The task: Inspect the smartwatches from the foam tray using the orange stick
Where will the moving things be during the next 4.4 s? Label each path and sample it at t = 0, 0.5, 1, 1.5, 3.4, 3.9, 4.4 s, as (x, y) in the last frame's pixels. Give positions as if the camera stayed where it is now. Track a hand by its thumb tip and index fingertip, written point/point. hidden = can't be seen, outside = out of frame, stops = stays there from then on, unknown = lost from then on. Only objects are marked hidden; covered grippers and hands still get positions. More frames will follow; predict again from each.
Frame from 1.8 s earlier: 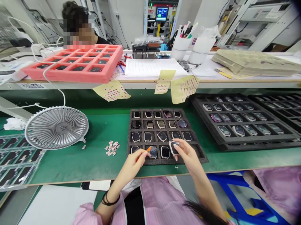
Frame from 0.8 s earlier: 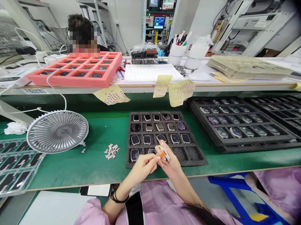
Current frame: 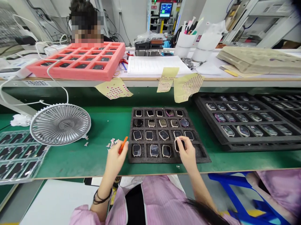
orange stick: (123, 145) (121, 151) (137, 159) (136, 155) hidden hidden (126, 153)
black foam tray of lit smartwatches: (243, 117) (243, 117) (243, 117) (243, 117) (252, 111) (265, 115) (200, 137)
left hand: (128, 145)/(126, 152) (123, 151)/(124, 148) (136, 159)/(138, 152) (135, 158)/(139, 153) unknown
right hand: (177, 140)/(177, 141) (166, 153)/(161, 152) (158, 155)/(154, 153) (147, 156)/(147, 157) (263, 125)/(266, 128) (282, 133)/(293, 134) (225, 156)/(230, 153)

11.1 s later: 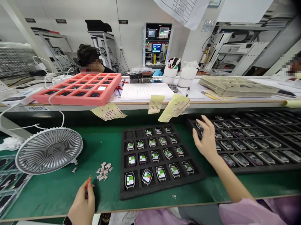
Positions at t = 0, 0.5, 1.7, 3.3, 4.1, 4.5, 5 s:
orange stick: (87, 183) (89, 183) outside (168, 219) (160, 130) (158, 128) (164, 126)
left hand: (88, 184)/(87, 181) (89, 184)/(88, 181) outside outside (151, 135)/(149, 131) stops
right hand: (193, 131)/(194, 119) (185, 151)/(181, 142) (209, 195)/(204, 177) (161, 218)/(156, 223) (159, 129)/(158, 129) (156, 127)/(156, 130) (160, 124)/(160, 126)

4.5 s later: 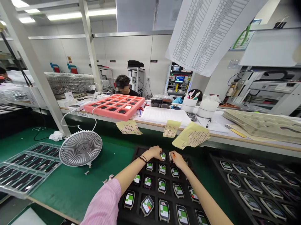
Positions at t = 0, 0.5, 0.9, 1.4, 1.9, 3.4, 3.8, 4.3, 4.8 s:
orange stick: (172, 153) (179, 153) (184, 155) (186, 156) (185, 151) (192, 159) (195, 160) (196, 159) (190, 161)
smartwatch with lit screen: (163, 156) (163, 156) (164, 155) (164, 155) (163, 148) (164, 149) stops
smartwatch with lit screen: (171, 157) (175, 155) (175, 156) (175, 157) (177, 152) (176, 155) (178, 156) (178, 157) (175, 156)
left hand: (162, 161)/(162, 154) (162, 160)/(164, 154) (162, 159)/(166, 152) (165, 160)/(167, 153) (166, 155)/(166, 145) (167, 144)/(167, 143) (166, 143)/(168, 143) (168, 155)/(169, 140) (171, 150)/(170, 144)
right hand: (170, 152)/(169, 155) (175, 149)/(175, 152) (177, 151)/(175, 152) (177, 152)/(175, 152) (179, 149)/(177, 149) (179, 153)/(176, 150) (179, 153)/(177, 151) (182, 153)/(177, 150) (175, 159)/(174, 151)

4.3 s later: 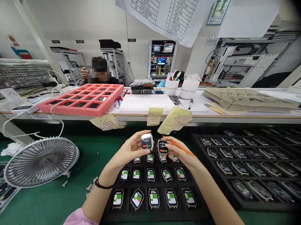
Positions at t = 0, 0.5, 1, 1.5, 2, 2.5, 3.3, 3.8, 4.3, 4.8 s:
smartwatch with lit screen: (147, 142) (150, 142) (151, 143) (152, 142) (151, 145) (152, 145) (153, 143) (150, 145) stops
smartwatch with lit screen: (163, 147) (159, 147) (162, 147) (161, 145) (165, 147) (164, 146) (166, 146) (163, 147) (162, 146) (169, 147)
left hand: (150, 152)/(151, 132) (154, 143)/(153, 135) (151, 139)/(155, 137) (153, 143)/(154, 135) (152, 141)/(154, 139) (157, 149)/(155, 139) (154, 144)/(156, 135) (155, 143)/(155, 138) (153, 140)/(155, 137) (153, 140)/(155, 137)
right hand: (166, 144)/(162, 141) (160, 151)/(159, 142) (161, 147)/(161, 143) (163, 146)/(161, 141) (164, 144)/(163, 142) (162, 148)/(162, 141) (166, 141)/(164, 141) (164, 144)/(162, 141) (163, 149)/(161, 141) (166, 141)/(166, 143)

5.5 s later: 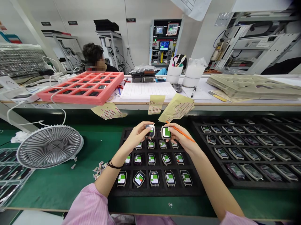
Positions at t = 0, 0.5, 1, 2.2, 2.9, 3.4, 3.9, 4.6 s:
orange stick: (181, 132) (180, 133) (179, 132) (181, 144) (182, 147) (201, 150) (200, 151) (203, 155)
smartwatch with lit screen: (150, 131) (150, 131) (149, 130) (160, 145) (161, 148) (154, 138) (156, 138) (158, 140)
smartwatch with lit screen: (166, 133) (167, 132) (164, 132) (166, 144) (167, 147) (161, 136) (162, 137) (164, 139)
left hand: (153, 127)/(155, 125) (153, 127)/(154, 124) (153, 128)/(154, 124) (163, 151)/(166, 138) (164, 153)/(167, 140) (158, 144)/(160, 130) (155, 143)/(161, 130) (157, 144)/(163, 131)
right hand: (168, 128)/(164, 127) (164, 135)/(165, 128) (167, 133)/(163, 126) (165, 146)/(157, 137) (163, 149)/(157, 137) (200, 139)/(177, 145) (194, 138)/(174, 144) (196, 141)/(173, 147)

